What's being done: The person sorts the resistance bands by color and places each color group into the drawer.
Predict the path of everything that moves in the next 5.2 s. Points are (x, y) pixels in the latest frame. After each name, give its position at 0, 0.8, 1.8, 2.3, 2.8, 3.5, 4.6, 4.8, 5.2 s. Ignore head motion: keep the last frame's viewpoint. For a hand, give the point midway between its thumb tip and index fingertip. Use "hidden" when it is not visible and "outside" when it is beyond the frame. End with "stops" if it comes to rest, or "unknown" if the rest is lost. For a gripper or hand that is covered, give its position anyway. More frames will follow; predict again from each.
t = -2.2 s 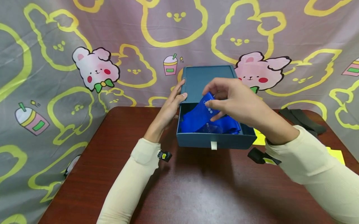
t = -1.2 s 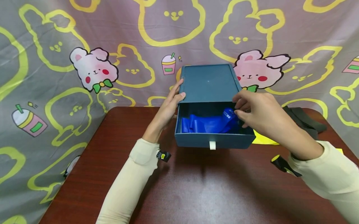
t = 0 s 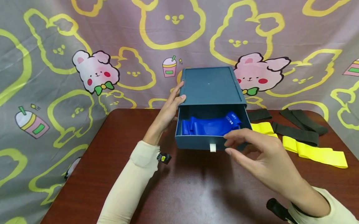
blue drawer with white tab: (214, 131) (214, 131) (211, 115) stops
blue drawer with white tab: hidden hidden (209, 128) (209, 128) (209, 128) (209, 128) (210, 134) (211, 139) (212, 144)
right hand: (227, 148) (210, 152) (208, 120) (208, 118) (229, 119) (214, 133) (207, 146) (208, 153) (207, 164)

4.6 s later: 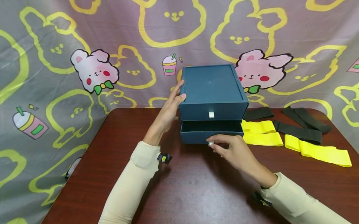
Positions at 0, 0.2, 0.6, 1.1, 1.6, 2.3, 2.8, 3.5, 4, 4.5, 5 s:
blue drawer with white tab: (211, 133) (212, 138) (213, 143) stops
right hand: (209, 145) (209, 153) (208, 164) (208, 167) (222, 163) (271, 131) (282, 126) (279, 131) (275, 133) (274, 137) (271, 134)

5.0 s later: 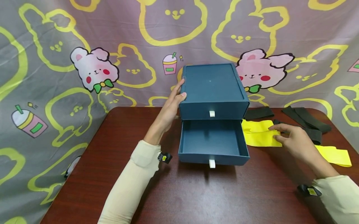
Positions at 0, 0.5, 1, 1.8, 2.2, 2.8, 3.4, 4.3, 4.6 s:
yellow resistance band: (263, 139) (264, 132) (269, 119) (220, 126) (194, 133) (205, 141) (210, 142) (214, 142) (214, 142)
right hand: (272, 134) (272, 123) (280, 108) (224, 114) (195, 123) (212, 132) (223, 132) (263, 118) (268, 117)

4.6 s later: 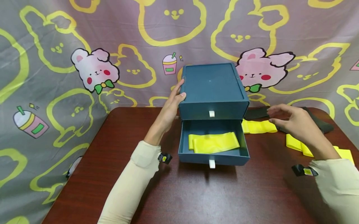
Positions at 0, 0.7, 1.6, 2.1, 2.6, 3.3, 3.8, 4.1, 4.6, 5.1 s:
yellow resistance band: (259, 127) (259, 127) (259, 126) (259, 127) (258, 129) (258, 127) (259, 125) (265, 122) (272, 119) (258, 119)
right hand: (269, 117) (272, 120) (269, 121) (267, 123) (267, 125) (265, 123) (267, 116) (273, 111) (281, 107) (268, 106)

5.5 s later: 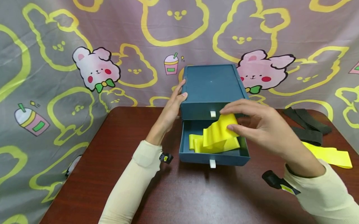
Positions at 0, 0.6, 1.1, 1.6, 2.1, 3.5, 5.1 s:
yellow resistance band: (220, 132) (190, 136) (193, 138) (205, 142) (212, 144) (217, 145) (217, 145)
right hand: (225, 121) (188, 128) (192, 130) (217, 134) (225, 134) (295, 130) unknown

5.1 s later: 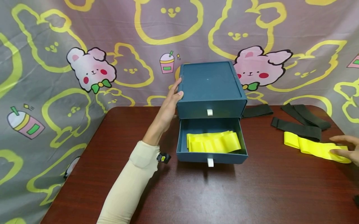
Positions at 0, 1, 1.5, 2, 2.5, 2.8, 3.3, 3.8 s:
yellow resistance band: hidden (313, 144) (311, 136) (301, 127) (284, 112) (263, 112) (208, 123) (184, 130)

